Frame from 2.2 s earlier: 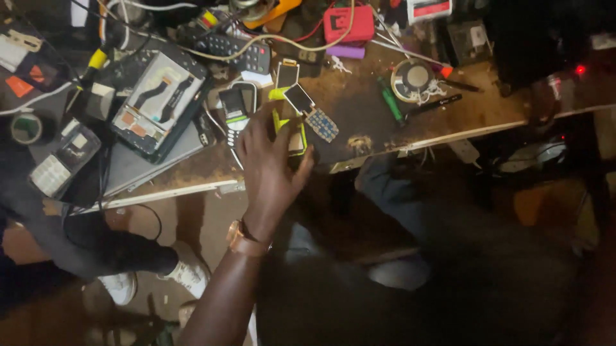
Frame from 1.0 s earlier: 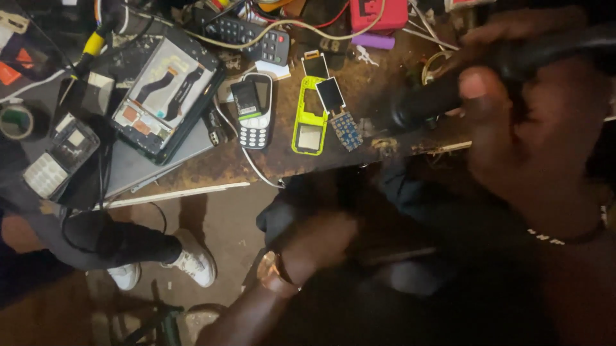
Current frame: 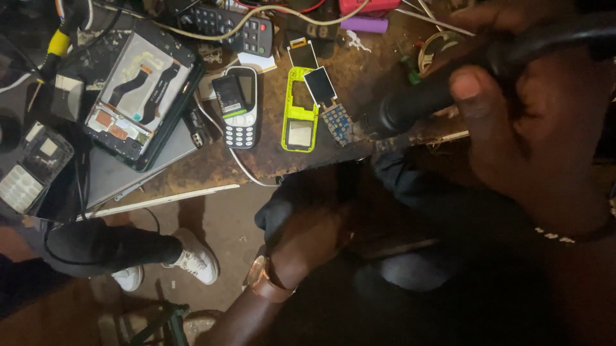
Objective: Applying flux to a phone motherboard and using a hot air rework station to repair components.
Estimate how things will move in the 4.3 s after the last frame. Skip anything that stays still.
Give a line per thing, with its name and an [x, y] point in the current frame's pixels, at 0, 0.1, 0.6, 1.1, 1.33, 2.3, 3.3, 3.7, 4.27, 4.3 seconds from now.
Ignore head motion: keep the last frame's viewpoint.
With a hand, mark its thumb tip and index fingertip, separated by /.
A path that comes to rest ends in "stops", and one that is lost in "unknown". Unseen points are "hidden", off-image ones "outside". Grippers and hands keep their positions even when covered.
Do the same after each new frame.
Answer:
black hot air gun: [448, 86] [446, 86] [442, 86] [434, 81] [433, 80] [450, 66] [457, 77] [445, 83] stops
right hand: [459, 74]/[457, 12] [461, 70]/[458, 17] [458, 74]/[441, 5] [442, 76]/[433, 19] [445, 72]/[443, 13] [461, 53]/[456, 80] [476, 51]/[448, 27] [473, 66]/[460, 17] [465, 65]/[460, 23] [465, 65]/[461, 24]

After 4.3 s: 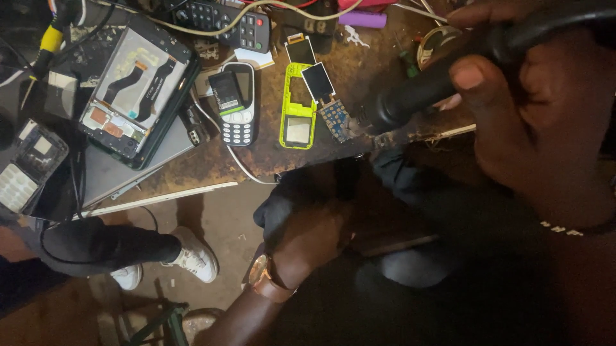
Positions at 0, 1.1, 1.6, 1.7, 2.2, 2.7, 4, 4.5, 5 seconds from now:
black hot air gun: [441, 81] [435, 76] [433, 75] [433, 74] [445, 66] [443, 65] [434, 69] [442, 70] [451, 61]
right hand: [465, 60]/[460, 18] [456, 67]/[454, 21] [454, 59]/[463, 19] [453, 64]/[457, 21] [460, 48]/[439, 30] [459, 54]/[438, 30] [451, 54]/[452, 14] [465, 48]/[454, 14] [468, 46]/[449, 47]

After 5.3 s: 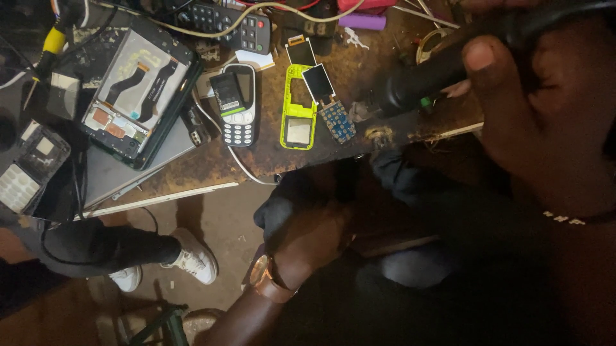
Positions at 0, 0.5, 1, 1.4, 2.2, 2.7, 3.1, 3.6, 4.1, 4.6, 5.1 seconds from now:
black hot air gun: [455, 63] [448, 68] [441, 73] [443, 77] [437, 78] [441, 75] [433, 81] [450, 71] [453, 63] [448, 68] [449, 77]
right hand: [471, 42]/[450, 13] [469, 39]/[458, 10] [459, 53]/[451, 14] [461, 64]/[456, 22] [457, 55]/[459, 18] [464, 51]/[463, 12] [451, 64]/[451, 23] [478, 58]/[461, 22] [473, 42]/[442, 16] [467, 47]/[451, 7] [470, 55]/[459, 17]

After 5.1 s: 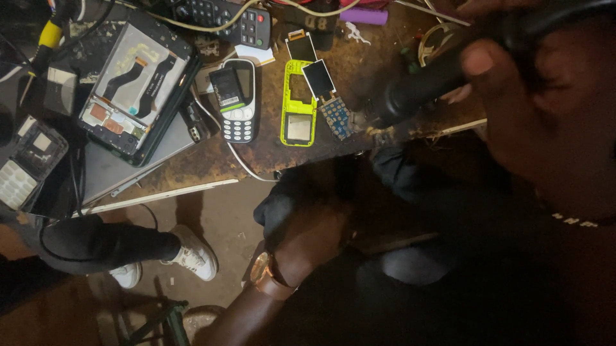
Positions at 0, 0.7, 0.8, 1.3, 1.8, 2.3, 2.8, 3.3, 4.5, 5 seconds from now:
black hot air gun: [452, 72] [454, 73] [454, 73] [461, 65] [460, 55] [450, 55] [446, 58] [440, 63] [439, 72] [445, 77]
left hand: [350, 229]/[343, 218] [352, 228]/[346, 219] [352, 228]/[346, 217] [349, 229]/[347, 223] [352, 232]/[343, 230] [351, 232]/[344, 231] [351, 231]/[349, 216] [353, 227]/[347, 220] [354, 227]/[344, 224] [351, 227]/[348, 209]
right hand: [474, 50]/[463, 11] [481, 48]/[464, 15] [474, 44]/[467, 12] [492, 36]/[480, 13] [485, 29]/[468, 17] [477, 42]/[461, 22] [467, 39]/[459, 23] [460, 43]/[461, 8] [458, 55]/[460, 12] [468, 54]/[465, 17]

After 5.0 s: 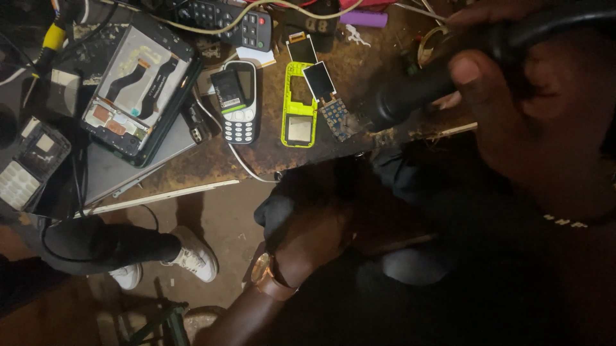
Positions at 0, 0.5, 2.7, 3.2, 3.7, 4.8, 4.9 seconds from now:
black hot air gun: [441, 79] [442, 80] hidden hidden [465, 49] [465, 73] [464, 73]
left hand: [350, 227]/[347, 210] [350, 229]/[349, 219] [374, 202]/[369, 206] [365, 209]/[358, 216] [351, 229]/[343, 233] [357, 234]/[350, 227] [357, 234]/[351, 225]

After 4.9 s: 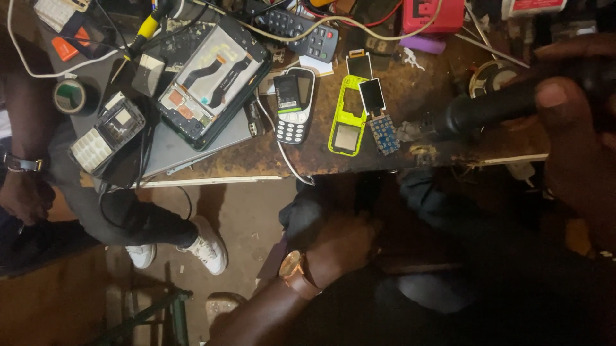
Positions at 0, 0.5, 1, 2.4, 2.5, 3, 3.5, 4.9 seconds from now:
right hand: [551, 80]/[544, 56] [544, 75]/[545, 50] [540, 77]/[541, 49] [540, 81]/[539, 49] [541, 76]/[543, 47] [549, 73]/[547, 50] [553, 71]/[553, 48] [548, 70]/[550, 42]

